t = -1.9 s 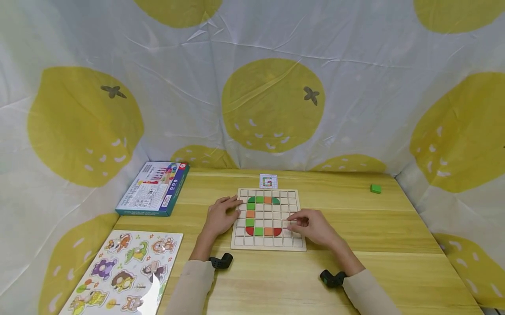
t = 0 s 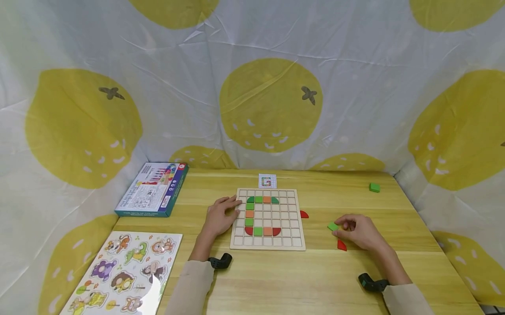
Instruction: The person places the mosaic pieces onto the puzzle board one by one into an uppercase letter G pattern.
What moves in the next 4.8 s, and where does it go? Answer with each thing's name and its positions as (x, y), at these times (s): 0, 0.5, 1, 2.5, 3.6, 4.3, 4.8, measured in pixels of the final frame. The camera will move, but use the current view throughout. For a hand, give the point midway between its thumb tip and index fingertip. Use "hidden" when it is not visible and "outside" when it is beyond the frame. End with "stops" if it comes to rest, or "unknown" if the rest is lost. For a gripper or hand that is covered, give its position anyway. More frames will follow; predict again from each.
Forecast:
green square mosaic piece: (333, 227) (333, 225) (326, 218) (278, 221) stops
right hand: (330, 230) (331, 227) (325, 220) (275, 224) (274, 223) (299, 217) (300, 216)

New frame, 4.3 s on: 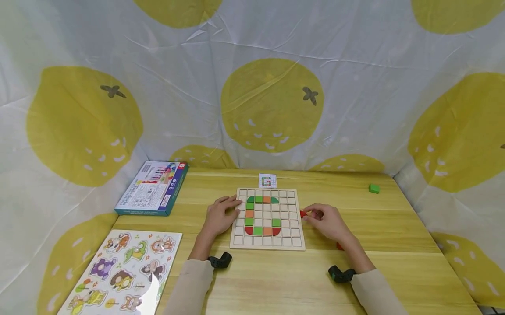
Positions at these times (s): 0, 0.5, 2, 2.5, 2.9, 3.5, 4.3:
red quarter-circle mosaic piece: (303, 214) (304, 214) (299, 211) (287, 211) (279, 213) (276, 214) (275, 215)
right hand: (299, 217) (300, 216) (294, 215) (282, 215) (273, 216) (270, 216) (282, 215)

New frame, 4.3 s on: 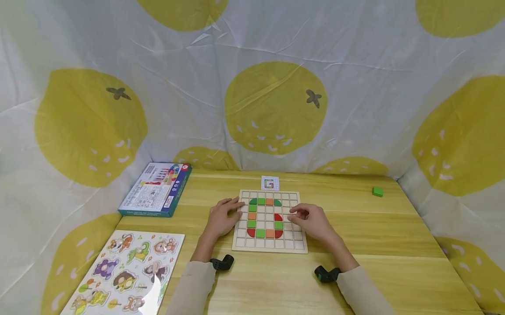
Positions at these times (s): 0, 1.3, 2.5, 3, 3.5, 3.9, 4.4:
red quarter-circle mosaic piece: hidden (343, 248) (328, 231) (329, 230) (323, 223) (303, 216) (284, 214)
right hand: (284, 217) (339, 246) (323, 234) (325, 233) (319, 225) (300, 219) (281, 216)

